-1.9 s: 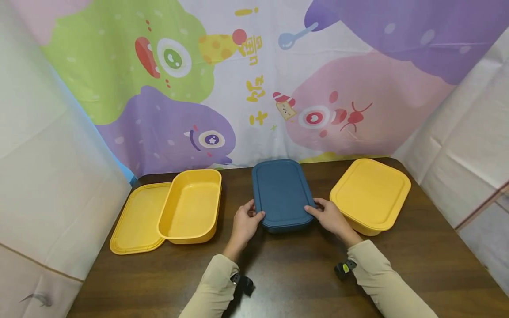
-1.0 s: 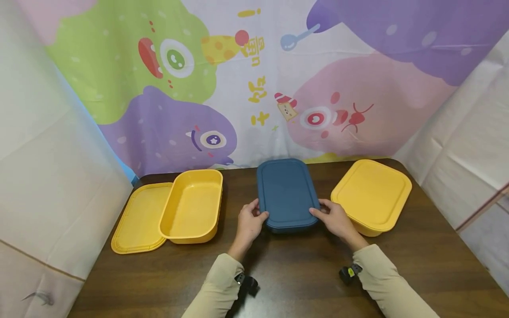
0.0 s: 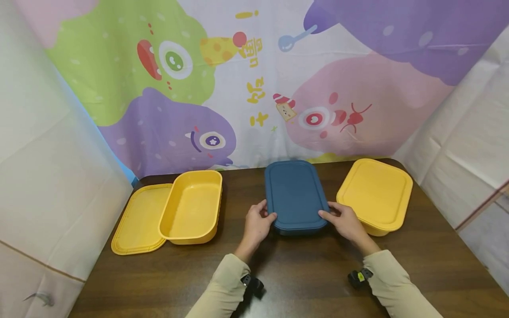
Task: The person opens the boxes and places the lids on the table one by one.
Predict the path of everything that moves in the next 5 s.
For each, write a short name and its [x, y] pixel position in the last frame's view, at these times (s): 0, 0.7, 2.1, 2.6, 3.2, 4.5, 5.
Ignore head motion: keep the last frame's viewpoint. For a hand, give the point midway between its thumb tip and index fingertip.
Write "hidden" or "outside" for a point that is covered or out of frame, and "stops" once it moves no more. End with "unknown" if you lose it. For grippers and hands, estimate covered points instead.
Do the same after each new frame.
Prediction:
dark blue box: [301, 231] [307, 236] [308, 236] [308, 236] [310, 235] [325, 234] [326, 234]
left hand: [268, 205] [275, 208] [275, 206] [276, 202] [294, 202] [316, 227] [314, 227]

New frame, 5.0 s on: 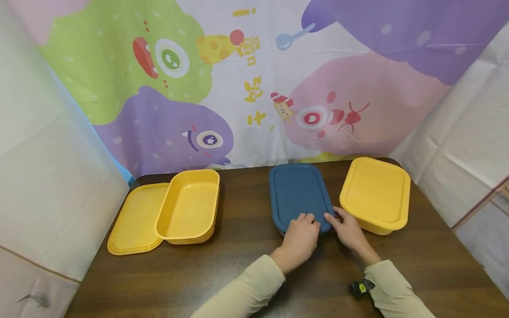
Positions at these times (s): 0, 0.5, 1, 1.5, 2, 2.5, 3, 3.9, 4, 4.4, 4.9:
dark blue lid: [300, 196] [300, 197] [300, 197] [300, 197] [300, 197] [300, 197] [300, 196] [301, 191] [301, 191] [300, 188] [297, 183]
dark blue box: [324, 233] [324, 233] [326, 232] [325, 232] [326, 232] [330, 230] [329, 230] [326, 226] [326, 226] [324, 223] [318, 218]
left hand: [311, 227] [311, 226] [311, 226] [310, 227] [312, 228] [314, 228] [313, 228] [312, 217] [313, 216] [311, 212] [304, 206]
right hand: [321, 208] [320, 209] [321, 211] [320, 218] stops

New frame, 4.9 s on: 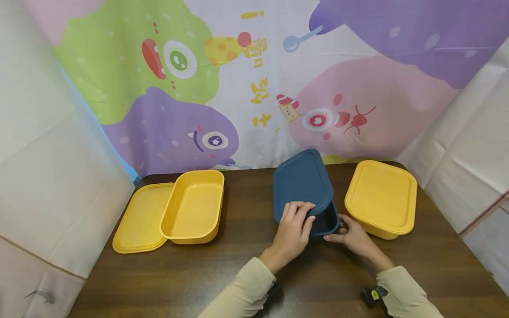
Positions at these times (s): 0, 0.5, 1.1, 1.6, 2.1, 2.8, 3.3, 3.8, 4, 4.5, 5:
dark blue lid: [302, 185] [297, 181] [288, 175] [280, 174] [271, 174] [265, 176] [267, 180] [267, 182] [266, 184] [263, 191] [259, 193]
dark blue box: [323, 221] [317, 212] [310, 204] [307, 203] stops
left hand: [309, 208] [301, 204] [290, 201] [279, 199] [269, 197] [263, 197] [264, 199] [264, 201] [262, 202] [259, 207] [251, 210]

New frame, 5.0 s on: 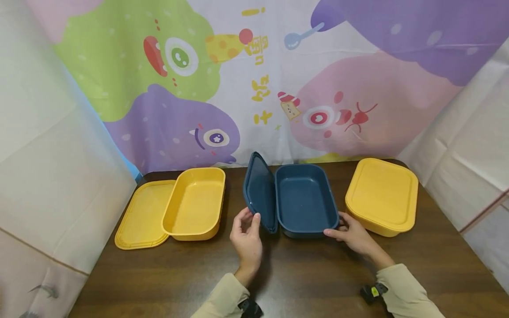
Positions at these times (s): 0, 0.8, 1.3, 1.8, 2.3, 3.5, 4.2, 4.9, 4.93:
dark blue lid: [260, 191] [257, 193] [254, 196] [253, 198] [253, 199] [250, 199] stops
left hand: [252, 207] [248, 213] [244, 216] [243, 220] [243, 224] [238, 225] [242, 230] stops

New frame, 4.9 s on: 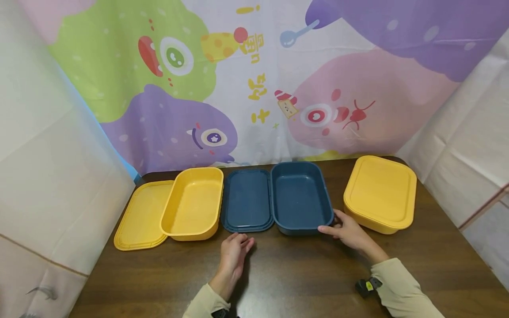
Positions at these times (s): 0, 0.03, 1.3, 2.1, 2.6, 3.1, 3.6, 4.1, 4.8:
left hand: [240, 230] [241, 230] [286, 214] [299, 209] [312, 209] [323, 211] [333, 215] [342, 222] [345, 220]
right hand: [317, 215] [317, 215] [318, 213] [327, 213] [336, 207] [350, 204] [364, 203] [379, 203] [395, 204]

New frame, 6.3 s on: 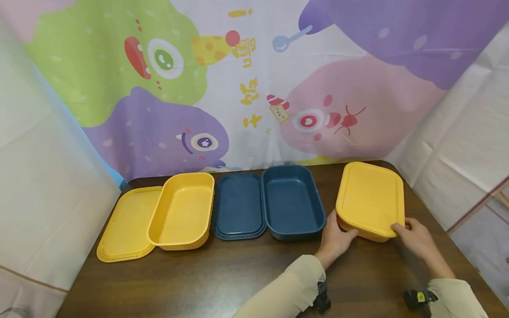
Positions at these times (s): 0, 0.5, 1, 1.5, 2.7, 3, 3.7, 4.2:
yellow box with lid: [370, 201] [370, 201] [369, 201] [366, 200] [355, 200] stops
right hand: [389, 217] [387, 216] [387, 214] [385, 213] [377, 207] stops

